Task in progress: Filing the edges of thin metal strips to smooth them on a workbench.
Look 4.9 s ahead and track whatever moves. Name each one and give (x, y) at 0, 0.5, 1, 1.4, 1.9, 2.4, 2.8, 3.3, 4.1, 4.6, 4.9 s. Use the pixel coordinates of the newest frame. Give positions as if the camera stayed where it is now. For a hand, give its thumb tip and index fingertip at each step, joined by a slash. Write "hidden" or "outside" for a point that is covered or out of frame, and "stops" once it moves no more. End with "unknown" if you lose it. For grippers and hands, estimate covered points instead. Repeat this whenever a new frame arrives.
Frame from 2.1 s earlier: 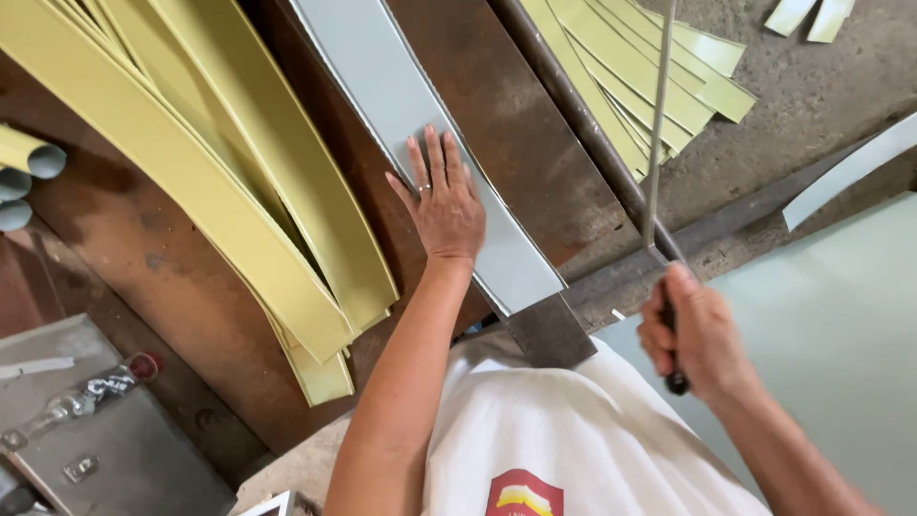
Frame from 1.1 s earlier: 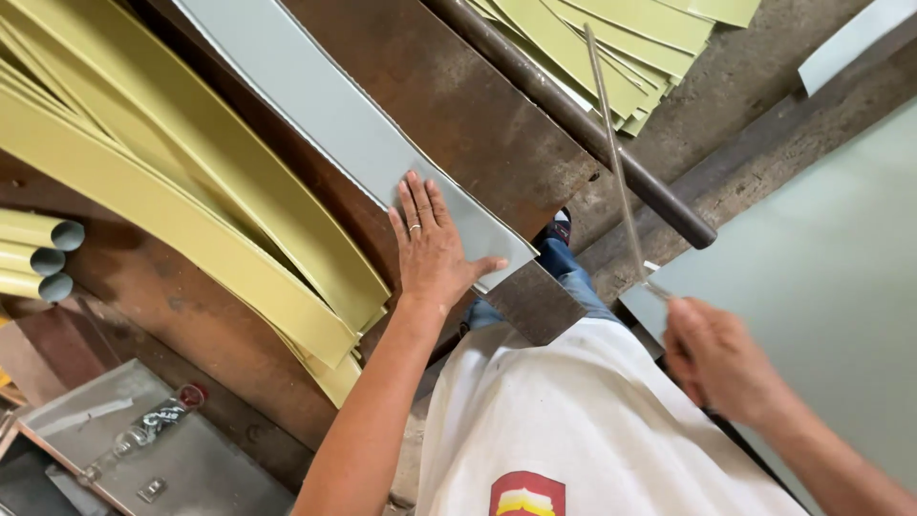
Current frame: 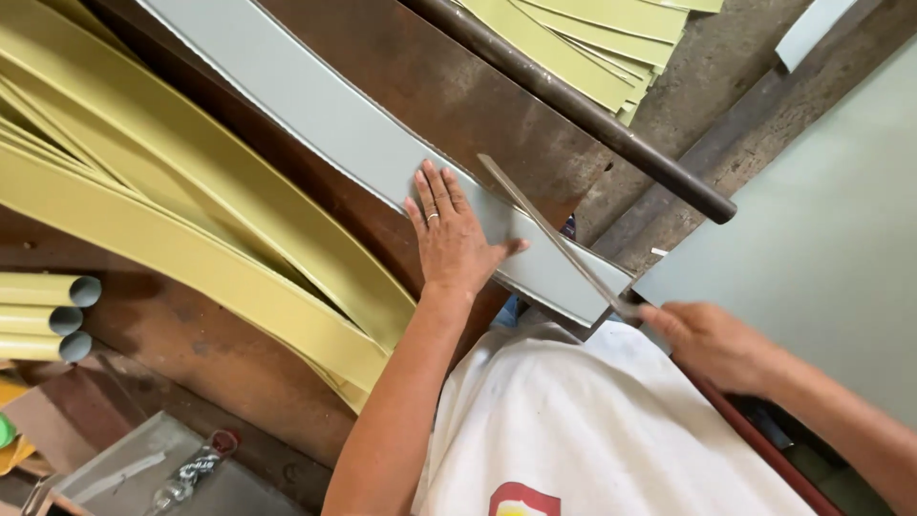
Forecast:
flat metal file with black handle: (576, 262) (660, 197) (548, 227) (578, 216) (525, 166) (671, 232) (677, 242) (684, 231) (575, 288) (582, 264) (572, 262)
curved gray metal strip: (365, 140) (357, 138) (357, 130) (368, 135) (366, 137) (453, 217) (446, 209) (436, 203) (438, 211) (443, 208) (448, 208)
left hand: (528, 251)/(437, 172) (528, 246)/(439, 168) (524, 247)/(433, 166) (491, 225)/(404, 139) (490, 234)/(401, 148) (548, 271)/(460, 200) (547, 278)/(457, 202) (547, 281)/(463, 199) (550, 282)/(465, 202) (512, 240)/(421, 157) (515, 239)/(422, 158)
right hand: (645, 315)/(656, 336) (692, 254)/(701, 302) (603, 275)/(632, 307) (606, 266)/(620, 286) (562, 255)/(607, 263) (674, 329)/(723, 340) (720, 312)/(743, 332) (705, 329)/(713, 368) (637, 324)/(666, 360) (645, 298)/(671, 339) (623, 294)/(657, 335)

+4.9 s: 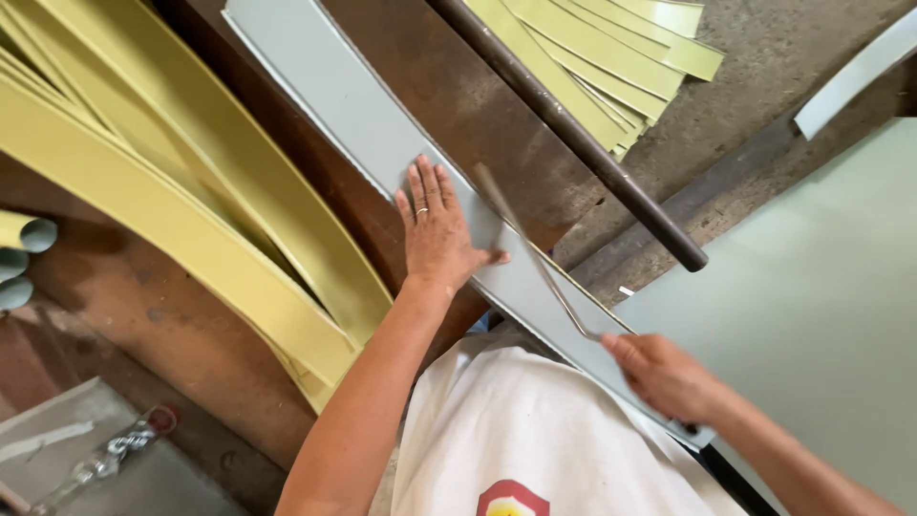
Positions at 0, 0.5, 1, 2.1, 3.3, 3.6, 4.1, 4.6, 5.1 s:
flat metal file with black handle: (563, 297) (601, 243) (572, 216) (478, 203) (453, 162) (517, 142) (491, 29) (437, 131) (453, 25)
curved gray metal strip: (451, 222) (469, 229) (468, 231) (473, 237) (469, 221) (465, 220) (473, 220) (465, 213) (466, 212)
left hand: (512, 264)/(435, 167) (500, 244)/(429, 150) (486, 233)/(400, 127) (439, 191)/(350, 81) (411, 154)/(327, 42) (408, 154)/(322, 45) stops
right hand: (608, 337)/(633, 382) (652, 307)/(668, 341) (611, 281)/(628, 318) (542, 227)/(560, 266) (495, 201)/(503, 211) (534, 169)/(554, 222) (523, 108)/(520, 159) (496, 159)/(518, 202) (489, 91)/(500, 143)

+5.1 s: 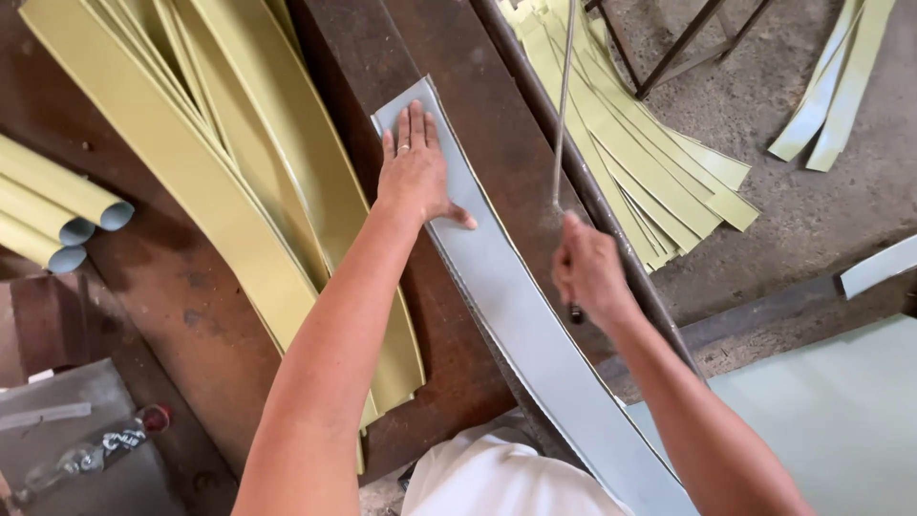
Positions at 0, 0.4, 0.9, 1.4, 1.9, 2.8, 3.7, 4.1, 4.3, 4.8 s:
flat metal file with black handle: (559, 151) (518, 194) (604, 221) (618, 283) (568, 355) (588, 380) (654, 372) (604, 372) (586, 375) (617, 392)
curved gray metal strip: (513, 308) (515, 309) (555, 334) (542, 328) (440, 180) (433, 215) (425, 200) (422, 197) (423, 195) (432, 200)
left hand: (469, 236)/(420, 116) (469, 235)/(421, 113) (479, 229)/(429, 106) (561, 452)/(523, 421) (474, 295)/(466, 302) (496, 320)/(483, 324) (489, 310)/(475, 314) stops
right hand: (575, 217)/(568, 262) (535, 237)/(542, 282) (602, 326)/(645, 330) (598, 378)/(620, 378) (608, 451)/(631, 444) (611, 479)/(635, 495) (650, 490)/(660, 501) (617, 474)/(645, 492) (620, 483)/(648, 500) (626, 489)/(650, 507)

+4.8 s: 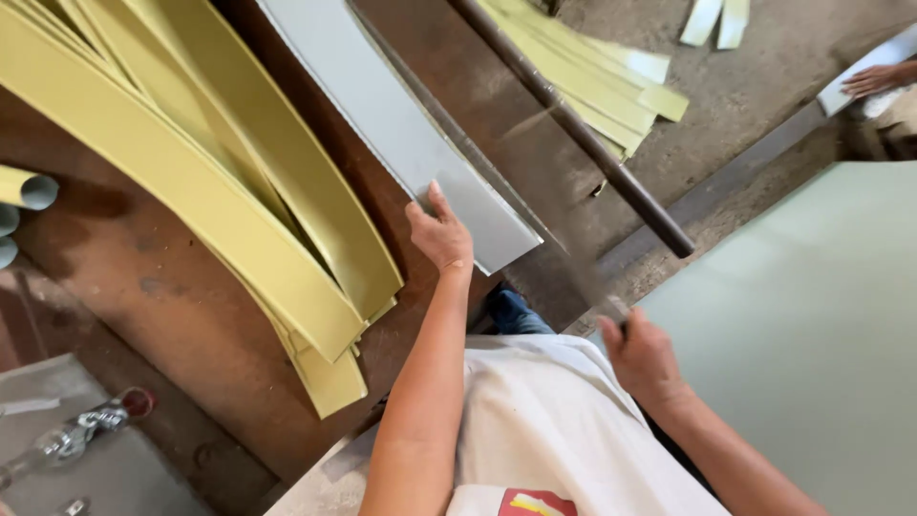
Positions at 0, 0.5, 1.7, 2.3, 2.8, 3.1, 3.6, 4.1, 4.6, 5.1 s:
flat metal file with black handle: (570, 236) (584, 237) (532, 146) (517, 123) (499, 130) (509, 121) (518, 173) (535, 132) (510, 189) (522, 104)
curved gray metal strip: (361, 86) (361, 74) (369, 94) (391, 107) (397, 128) (396, 128) (423, 168) (451, 185) (447, 181) (460, 205)
left hand: (436, 184)/(434, 204) (434, 186)/(433, 205) (454, 205)/(451, 224) (467, 199)/(398, 131) (474, 209)/(406, 144) (473, 210)/(405, 143) (473, 210)/(390, 147) (457, 200)/(390, 125) (469, 207)/(401, 133) (442, 186)/(373, 112)
right hand: (600, 318)/(627, 331) (613, 326)/(640, 343) (554, 282)/(583, 289) (554, 242)/(586, 257) (519, 239)/(549, 249) (531, 235)/(560, 247) (557, 270)/(589, 286) (552, 251)/(581, 266) (556, 261)/(587, 277) (531, 238)/(564, 252)

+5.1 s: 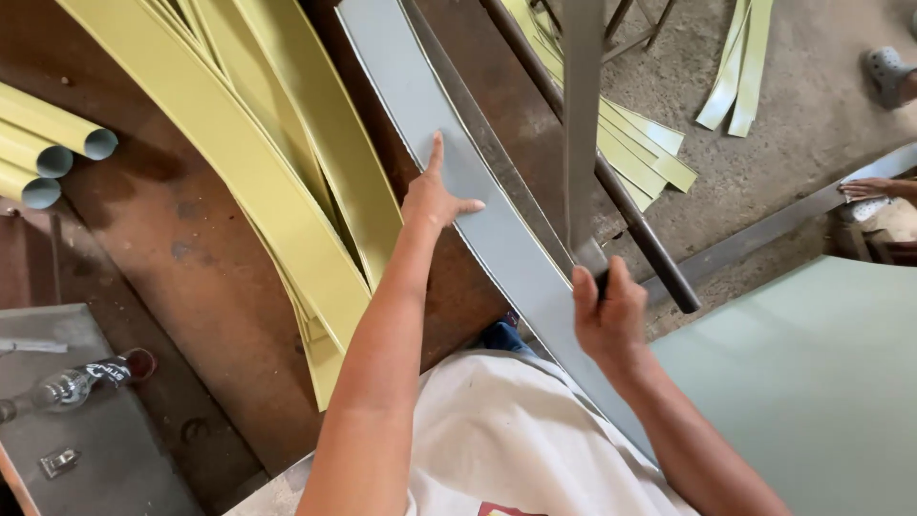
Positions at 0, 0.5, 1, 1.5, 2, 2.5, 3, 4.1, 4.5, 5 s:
flat metal file with black handle: (580, 151) (526, 217) (544, 236) (546, 253) (511, 180) (498, 122) (501, 77) (531, 176) (639, 255) (599, 156)
curved gray metal strip: (494, 229) (492, 247) (513, 259) (518, 282) (511, 261) (511, 261) (514, 273) (531, 282) (532, 269) (466, 351)
left hand: (481, 209)/(430, 130) (482, 216)/(432, 137) (503, 236)/(446, 158) (477, 213)/(429, 113) (475, 213)/(427, 112) (477, 213)/(426, 113) (471, 215)/(423, 113) (474, 211)/(425, 105) (479, 223)/(457, 122) (382, 400)/(361, 418)
right hand: (569, 271)/(594, 289) (562, 279)/(586, 295) (574, 315)/(599, 334) (571, 327)/(586, 341) (543, 258)/(568, 273) (531, 229)/(558, 244) (522, 183)/(543, 204) (557, 244)/(575, 264) (621, 337)/(639, 355) (648, 245)/(679, 244)

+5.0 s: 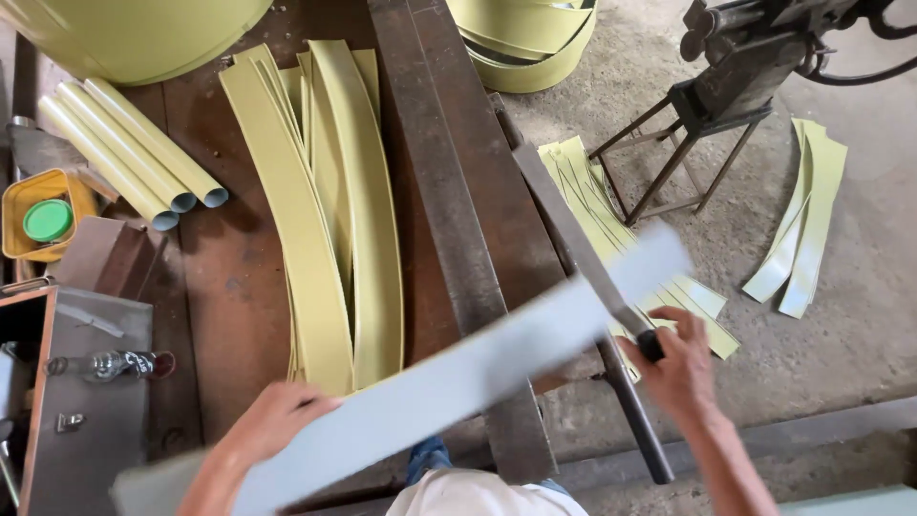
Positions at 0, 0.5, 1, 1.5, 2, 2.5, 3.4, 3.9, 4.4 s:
flat metal file with black handle: (585, 255) (579, 341) (573, 348) (608, 401) (576, 449) (567, 430) (614, 472) (557, 405) (560, 408)
curved gray metal strip: (423, 394) (455, 194) (464, 185) (456, 178) (460, 184) (455, 189) (455, 180) (451, 185) (453, 176)
left hand: (333, 406)/(316, 417) (481, 264)/(457, 274) (518, 305)/(512, 278) (521, 304)/(515, 275) (516, 309)/(512, 278) (519, 310)/(515, 280) (527, 364)/(511, 293) stops
right hand: (620, 347)/(654, 355) (598, 415)/(609, 436) (583, 422)/(603, 430) (629, 478)/outside outside (606, 488)/outside (626, 498)/outside (570, 484)/outside (572, 475)/(581, 508)

